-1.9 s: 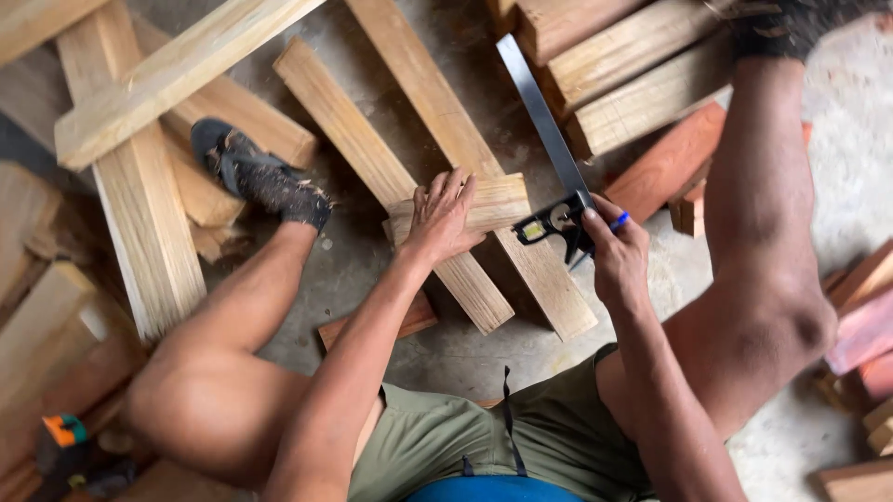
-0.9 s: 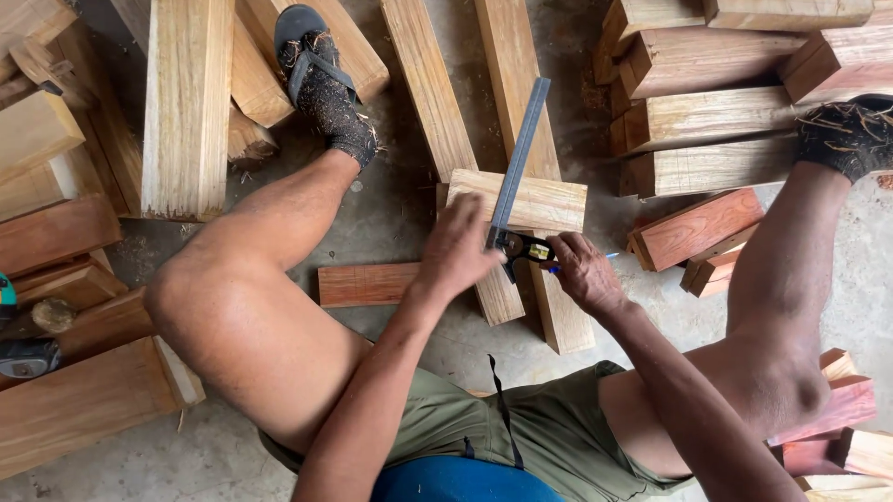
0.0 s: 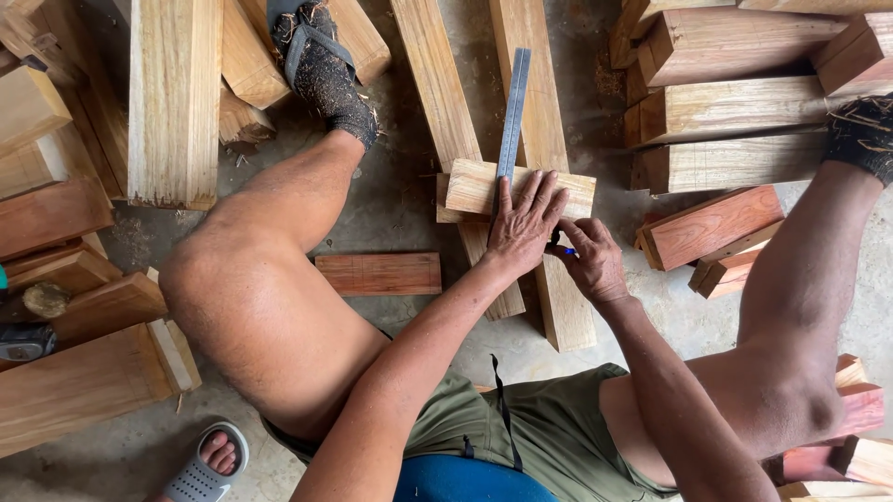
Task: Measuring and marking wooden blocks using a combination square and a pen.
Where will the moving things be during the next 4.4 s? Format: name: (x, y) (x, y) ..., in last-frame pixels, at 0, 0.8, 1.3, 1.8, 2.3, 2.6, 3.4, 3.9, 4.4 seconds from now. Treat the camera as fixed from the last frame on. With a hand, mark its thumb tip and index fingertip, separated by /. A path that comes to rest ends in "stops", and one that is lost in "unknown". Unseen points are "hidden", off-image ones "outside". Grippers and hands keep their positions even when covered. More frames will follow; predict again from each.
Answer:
combination square with steel blade: (508, 159) (507, 159) (507, 159) (508, 158) (511, 138) (511, 141) (510, 152) stops
blue ballpoint pen: (569, 252) (570, 252) (572, 252) (603, 215) (501, 175) (486, 180) (586, 176) (558, 231) (557, 232)
left hand: (548, 233)/(565, 188) (549, 235)/(565, 190) (550, 234)/(566, 190) (541, 224)/(566, 187) (540, 224)/(541, 212) (563, 208)/(547, 172) (542, 219)/(569, 185) (541, 219)/(558, 183) (542, 220)/(558, 183)
right hand: (551, 250)/(559, 217) (551, 252)/(557, 218) (553, 251)/(557, 218) (580, 216)/(586, 194) (492, 180)/(493, 163) (479, 185)/(492, 180) (578, 180)/(577, 173) (548, 246)/(557, 215) (548, 244)/(554, 215)

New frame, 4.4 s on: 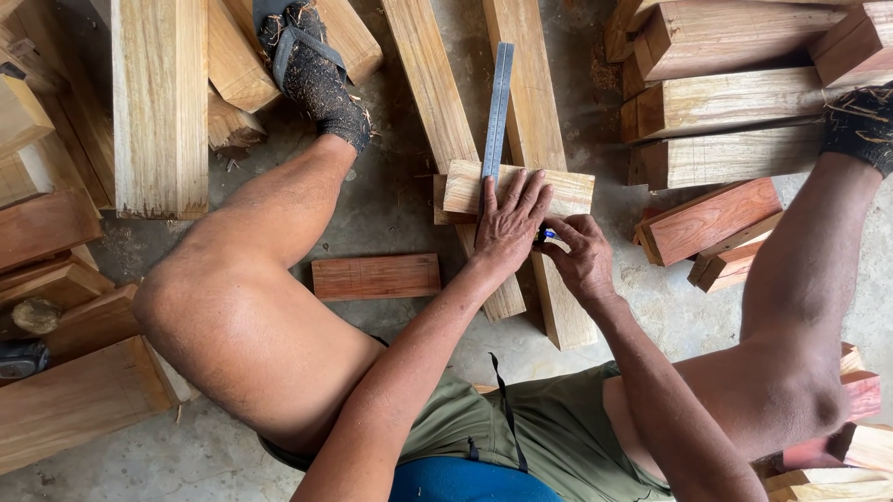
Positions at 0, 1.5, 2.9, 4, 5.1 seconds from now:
combination square with steel blade: (493, 153) (493, 152) (492, 152) (491, 140) (663, 209)
blue ballpoint pen: (548, 234) (550, 236) (550, 232) (469, 176) (625, 301)
left hand: (534, 222)/(549, 184) (532, 222)/(548, 184) (527, 218)/(549, 185) (526, 221)/(530, 192) (612, 264)/(611, 222)
right hand: (540, 246)/(546, 217) (538, 247)/(545, 217) (538, 247)/(544, 218) (460, 181)/(470, 172) (631, 276)/(623, 271)

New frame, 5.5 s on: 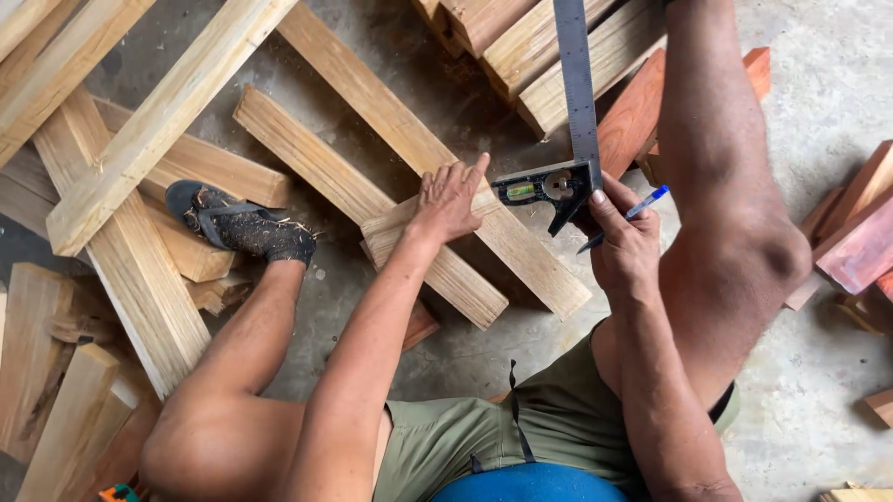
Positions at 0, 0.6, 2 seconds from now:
combination square with steel blade: (583, 139) (551, 153) (402, 206)
blue ballpoint pen: (625, 218) (601, 222) (471, 269)
short pale wooden block: (430, 218) (413, 211) (415, 224)
left hand: (477, 224)/(477, 149) (389, 263)/(357, 229) (425, 257)/(424, 231)
right hand: (596, 194)/(590, 171) (571, 203)/(564, 183) (451, 256)/(441, 246)

